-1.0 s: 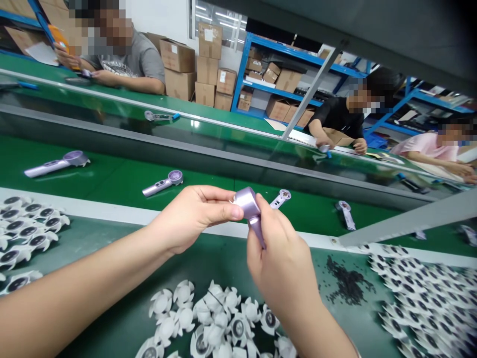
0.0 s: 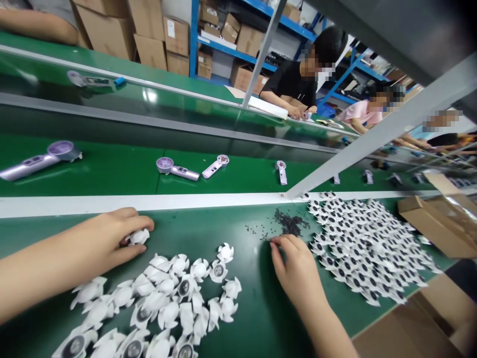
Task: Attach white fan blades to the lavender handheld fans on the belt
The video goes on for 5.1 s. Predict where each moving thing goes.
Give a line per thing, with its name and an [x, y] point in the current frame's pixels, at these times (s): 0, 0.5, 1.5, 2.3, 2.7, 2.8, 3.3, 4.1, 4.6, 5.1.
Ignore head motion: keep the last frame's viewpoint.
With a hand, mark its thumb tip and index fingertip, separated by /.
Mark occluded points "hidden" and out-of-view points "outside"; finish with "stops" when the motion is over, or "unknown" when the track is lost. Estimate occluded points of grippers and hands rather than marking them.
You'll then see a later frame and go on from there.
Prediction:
lavender handheld fan: [216, 166] [216, 166] [216, 166] [159, 161] [133, 224] [124, 233] [129, 232] [169, 217] [218, 171] [218, 171]
white fan blade: [139, 237] [156, 227] [145, 265] [70, 161] [66, 190] [79, 208] [87, 227] [152, 201] hidden hidden
white fan blade: hidden hidden hidden hidden hidden hidden hidden hidden [108, 252] [116, 242]
left hand: [148, 241]/[155, 232] [160, 242]/[163, 225] [156, 289]/[156, 249] [74, 163]/[84, 151] [76, 206]/[88, 174] [89, 223]/[103, 190] [100, 246]/[112, 202] [116, 240]/[137, 182] [116, 259]/[133, 252] [126, 249]/[128, 243]
right hand: [274, 245]/[271, 245] [269, 244]/[268, 252] [180, 253]/[169, 264] [159, 154]/[164, 149] [136, 226]/[133, 194] [124, 244]/[124, 200] [118, 257]/[115, 186] [163, 208]/[173, 164] [243, 192]/[245, 189] [256, 229]/[254, 234]

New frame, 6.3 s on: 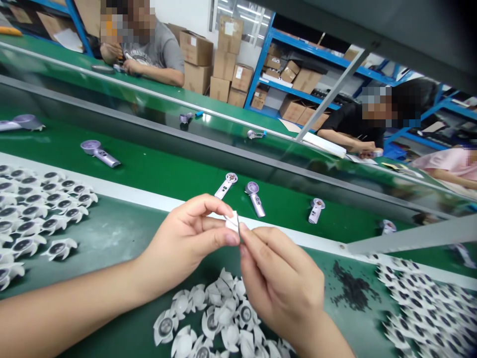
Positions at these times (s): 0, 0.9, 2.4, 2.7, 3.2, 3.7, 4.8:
lavender handheld fan: [226, 185] [245, 205] [243, 208] [243, 216] [242, 235] [237, 229] [259, 187]
white fan blade: [233, 224] [217, 194] [229, 200] [230, 212] [234, 236] [232, 222] hidden
left hand: [240, 234]/[235, 218] [224, 206]/[215, 190] [228, 204]/[231, 192] [233, 217]/[243, 194] [242, 241]/[247, 219] [238, 226]/[240, 209] [227, 248]/[223, 248]
right hand: [250, 253]/[235, 236] [237, 224]/[233, 218] [241, 235]/[241, 236] [247, 247]/[247, 246] [261, 267]/[254, 263] [252, 255]/[245, 251] [314, 272]/[307, 272]

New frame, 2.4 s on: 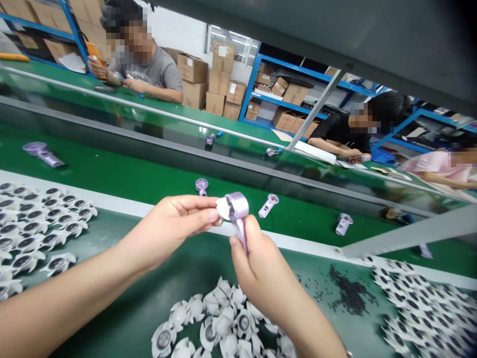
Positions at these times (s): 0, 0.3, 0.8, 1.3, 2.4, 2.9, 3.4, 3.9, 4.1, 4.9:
lavender handheld fan: [238, 216] [238, 223] [238, 243] [234, 237] [255, 195] stops
lavender handheld fan: [268, 205] [268, 205] [268, 205] [268, 205] [268, 205] [268, 205] [268, 205] [268, 205] [268, 205] [205, 206]
white fan blade: [223, 208] [224, 219] [229, 241] [227, 229] hidden hidden hidden hidden hidden hidden
white fan blade: hidden hidden hidden hidden [213, 249] [218, 241] [237, 248] [236, 244] [225, 220] [194, 181]
left hand: [222, 211]/[225, 200] [226, 224]/[236, 202] [236, 245]/[240, 225] [233, 232]/[234, 216] [224, 255]/[221, 256] [237, 237]/[233, 241] [243, 251]/[255, 234] [243, 250]/[248, 236] [225, 216]/[229, 207] [197, 186]/[196, 175]
right hand: [236, 241]/[236, 242] [242, 252]/[242, 251] [255, 270]/[249, 267] [247, 260]/[241, 256] [311, 277]/[304, 277] [291, 262]/[288, 268] [248, 244]/[245, 249] [249, 254]/[240, 251] [239, 244]/[227, 215] [217, 208]/[226, 186]

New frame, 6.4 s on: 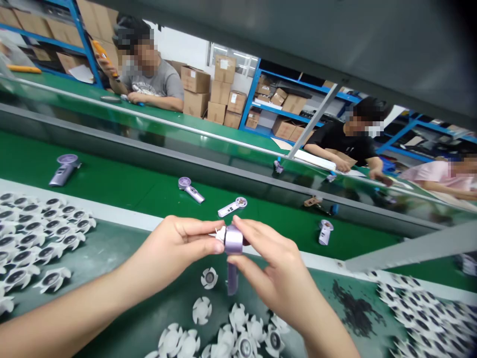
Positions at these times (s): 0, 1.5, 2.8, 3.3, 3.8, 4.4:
lavender handheld fan: [233, 251] [238, 264] [282, 261] [291, 288] [291, 246] [291, 226]
lavender handheld fan: [233, 207] [233, 207] [183, 192] [134, 239] [119, 250] [119, 250]
white fan blade: [221, 236] [237, 286] [291, 241] [351, 294] hidden hidden
white fan blade: [209, 278] [209, 278] [209, 278] [209, 278] [214, 270] [219, 261]
left hand: [226, 245]/[231, 226] [223, 298]/[229, 230] [185, 193]/[181, 185] [151, 254]/[146, 235] outside/[277, 233] [227, 270]/[230, 256]
right hand: [236, 256]/[231, 218] [210, 317]/[218, 251] [294, 219]/[272, 217] [356, 259]/[290, 248] unknown

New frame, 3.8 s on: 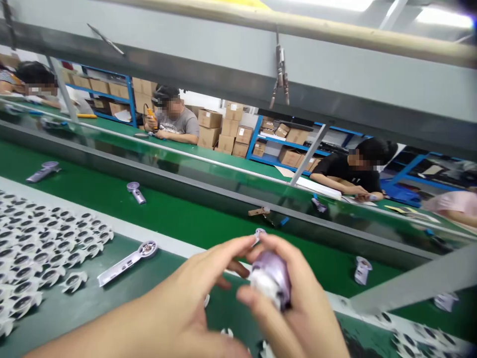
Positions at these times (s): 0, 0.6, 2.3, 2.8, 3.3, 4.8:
lavender handheld fan: [280, 269] [288, 252] [196, 223] stops
lavender handheld fan: [258, 236] [258, 236] [258, 236] [238, 239] [218, 243] [228, 258]
white fan blade: [209, 289] [216, 281] [221, 286] [191, 233] [192, 229] [212, 255]
left hand: [251, 355]/[249, 242] [219, 288]/[225, 275] [222, 301]/[222, 284] [180, 262]/[188, 224] [189, 248]/[195, 227] [204, 268]/[210, 242]

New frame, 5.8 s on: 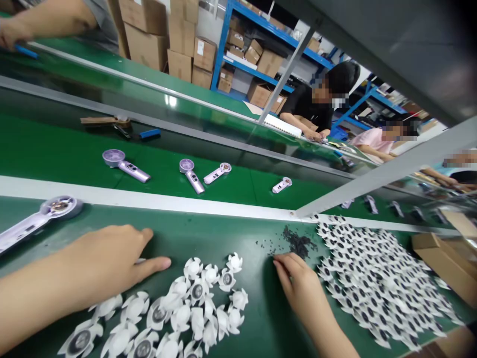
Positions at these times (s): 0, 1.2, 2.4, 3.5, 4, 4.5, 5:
lavender handheld fan: [218, 173] [218, 173] [100, 275] [211, 201] [243, 174] stops
left hand: [163, 256]/[143, 254] [177, 294]/[171, 252] [104, 246]/[119, 187] [139, 258]/[158, 203] unknown
right hand: [277, 261]/[271, 260] [190, 264]/[170, 268] [152, 249]/[166, 192] [214, 183]/[223, 174] [267, 212]/[265, 209] [267, 234]/[264, 242] [174, 199]/[165, 208]

